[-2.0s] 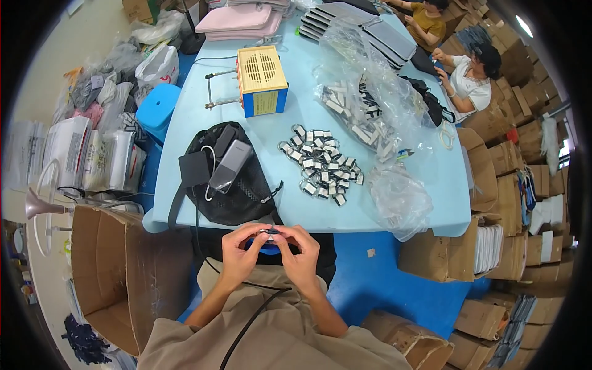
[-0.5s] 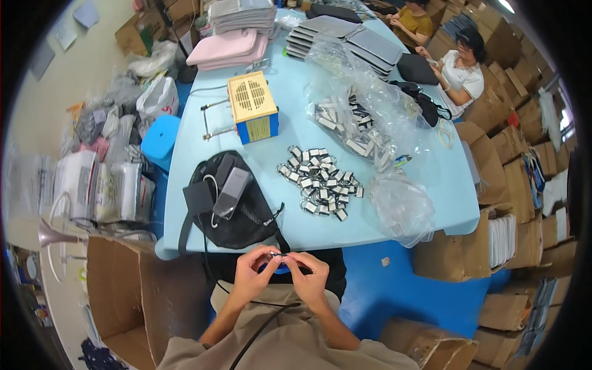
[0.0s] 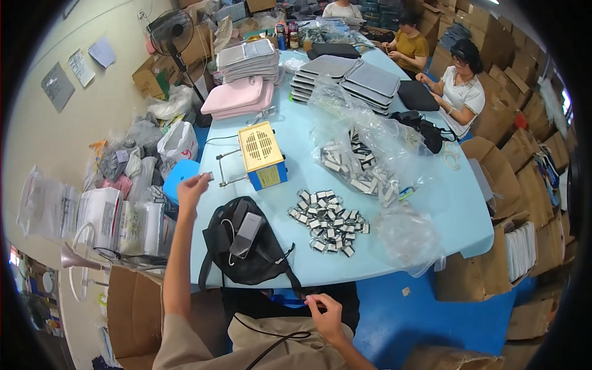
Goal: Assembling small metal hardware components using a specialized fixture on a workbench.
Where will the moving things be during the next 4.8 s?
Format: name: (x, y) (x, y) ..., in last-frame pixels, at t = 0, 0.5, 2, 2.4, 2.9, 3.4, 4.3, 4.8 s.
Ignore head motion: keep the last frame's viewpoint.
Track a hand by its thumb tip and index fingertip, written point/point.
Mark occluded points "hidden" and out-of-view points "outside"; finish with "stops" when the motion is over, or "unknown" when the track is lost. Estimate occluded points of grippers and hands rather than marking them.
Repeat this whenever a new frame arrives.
black and white strap loop with metal D-ring: (208, 177) (220, 173) (221, 174) (221, 174) (202, 178) (201, 210) (259, 278) (281, 297)
left hand: (206, 176)/(207, 177) (218, 171)/(219, 173) (219, 173)/(220, 175) (219, 173)/(220, 175) (200, 178)/(200, 177) (198, 211)/(199, 204) (258, 282)/(258, 275) (280, 302)/(279, 295)
right hand: (310, 298)/(310, 297) (314, 298)/(315, 298) (317, 299)/(318, 297) (317, 298)/(318, 297) (318, 297)/(320, 297) (297, 291)/(300, 290) (265, 280)/(266, 276) (286, 298)/(287, 295)

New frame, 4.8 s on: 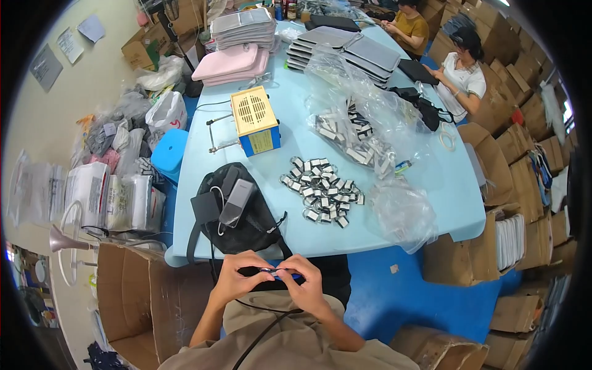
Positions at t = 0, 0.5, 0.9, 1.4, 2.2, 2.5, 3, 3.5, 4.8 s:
black and white strap loop with metal D-ring: (273, 270) (301, 210) hidden hidden hidden hidden hidden hidden hidden
short black and white strap: hidden hidden hidden hidden hidden (279, 239) (259, 257) (280, 266) (278, 285)
silver metal D-ring: hidden hidden hidden hidden (377, 258) (313, 247) (270, 260) (275, 265) (270, 282)
left hand: (272, 275)/(270, 267) (299, 213)/(299, 203) (385, 149)/(389, 143) (353, 136)/(354, 125) (358, 144)/(355, 139) (273, 238)/(269, 232) (250, 259)/(247, 255) (267, 268)/(269, 260) (279, 291)/(271, 283)
right hand: (278, 271)/(279, 267) (373, 251)/(369, 252) (392, 213)/(394, 205) (379, 204)/(381, 201) (382, 260)/(381, 255) (318, 250)/(316, 242) (276, 264)/(273, 254) (286, 270)/(280, 260) (285, 286)/(281, 276)

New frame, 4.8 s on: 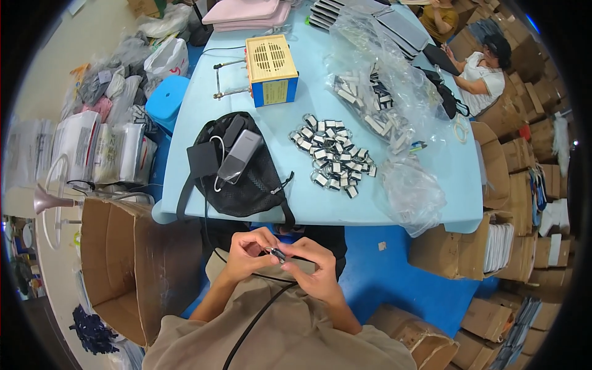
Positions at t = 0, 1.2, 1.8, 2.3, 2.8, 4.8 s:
short black and white strap: (278, 254) (280, 239) (280, 239) (262, 221) (199, 87) (213, 91)
silver metal D-ring: (270, 251) (272, 238) (272, 237) (253, 218) hidden hidden
left hand: (278, 260)/(270, 252) (278, 244)/(281, 237) (279, 243)/(283, 237) (265, 221)/(266, 217) (203, 82)/(200, 89) (213, 88)/(210, 93)
right hand: (286, 257)/(284, 245) (289, 244)/(289, 235) (287, 246)/(287, 238) (291, 240)/(291, 234) (307, 239)/(307, 237) (305, 234)/(304, 231)

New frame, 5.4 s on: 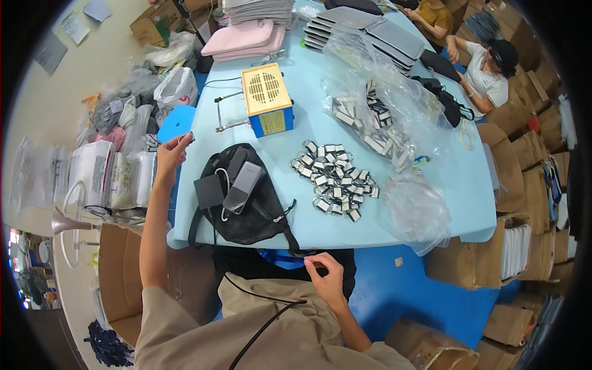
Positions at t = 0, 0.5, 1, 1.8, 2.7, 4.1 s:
short black and white strap: (191, 137) (179, 175) (193, 197) (240, 236) (209, 149) (216, 122)
silver metal D-ring: hidden (172, 176) (183, 200) (230, 236) (196, 150) hidden
left hand: (189, 136)/(190, 138) (175, 173)/(181, 173) (191, 196)/(195, 194) (236, 238)/(237, 231) (209, 153)/(204, 148) (214, 119)/(211, 121)
right hand: (308, 261)/(308, 259) (301, 263)/(301, 260) (285, 260)/(285, 256) (243, 242)/(244, 236) (293, 249)/(298, 237) unknown

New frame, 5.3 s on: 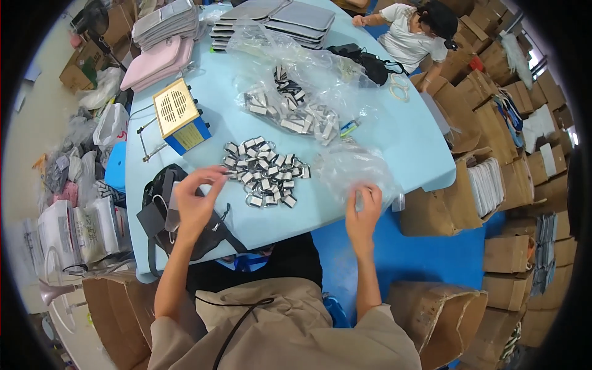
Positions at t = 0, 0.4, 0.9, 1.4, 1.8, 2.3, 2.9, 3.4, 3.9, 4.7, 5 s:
short black and white strap: hidden hidden hidden (267, 89) (262, 206) (251, 257) (261, 258) (258, 263) (261, 263) (244, 272) (246, 273)
silver metal D-ring: hidden hidden hidden hidden (339, 221) (258, 255) (267, 258) (260, 262) (256, 261) (237, 271) (239, 271)
left hand: (223, 181)/(220, 177) (267, 118)/(269, 116) (280, 107)/(281, 104) (272, 89)/(269, 92) (259, 206)/(256, 206) (245, 262)/(241, 259) (256, 265)/(252, 261) (255, 269)/(254, 257) (251, 263)/(250, 254) (256, 280)/(249, 262) (250, 277)/(238, 269)
right hand: (354, 193)/(355, 190) (333, 177)/(336, 169) (320, 171)/(326, 163) (327, 170)/(330, 165) (346, 221)/(343, 216) (265, 252)/(258, 250) (271, 258)/(265, 256) (270, 260)/(268, 258) (265, 265)/(263, 257) (254, 276)/(246, 266) (249, 280)/(243, 266)

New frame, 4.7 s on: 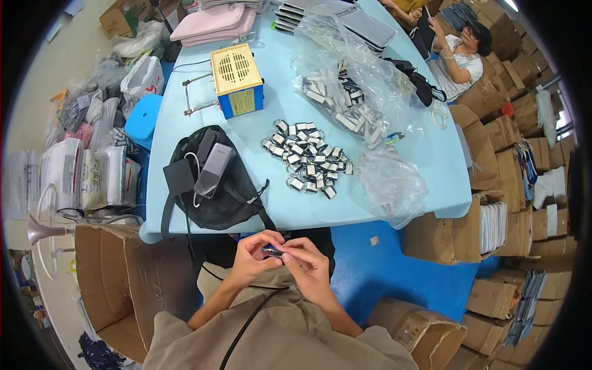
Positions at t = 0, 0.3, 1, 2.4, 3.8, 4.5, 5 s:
short black and white strap: (273, 252) (275, 253) (277, 245) (174, 101) (182, 104) (183, 104) (170, 111)
left hand: (283, 262)/(279, 243) (276, 258)/(266, 247) (273, 252)/(273, 241) (170, 100)/(172, 99) (179, 104)/(181, 103) (180, 104)/(182, 103) (169, 113)/(168, 110)
right hand: (283, 258)/(279, 246) (277, 261)/(275, 246) (284, 251)/(283, 241) (300, 246)/(301, 245) stops

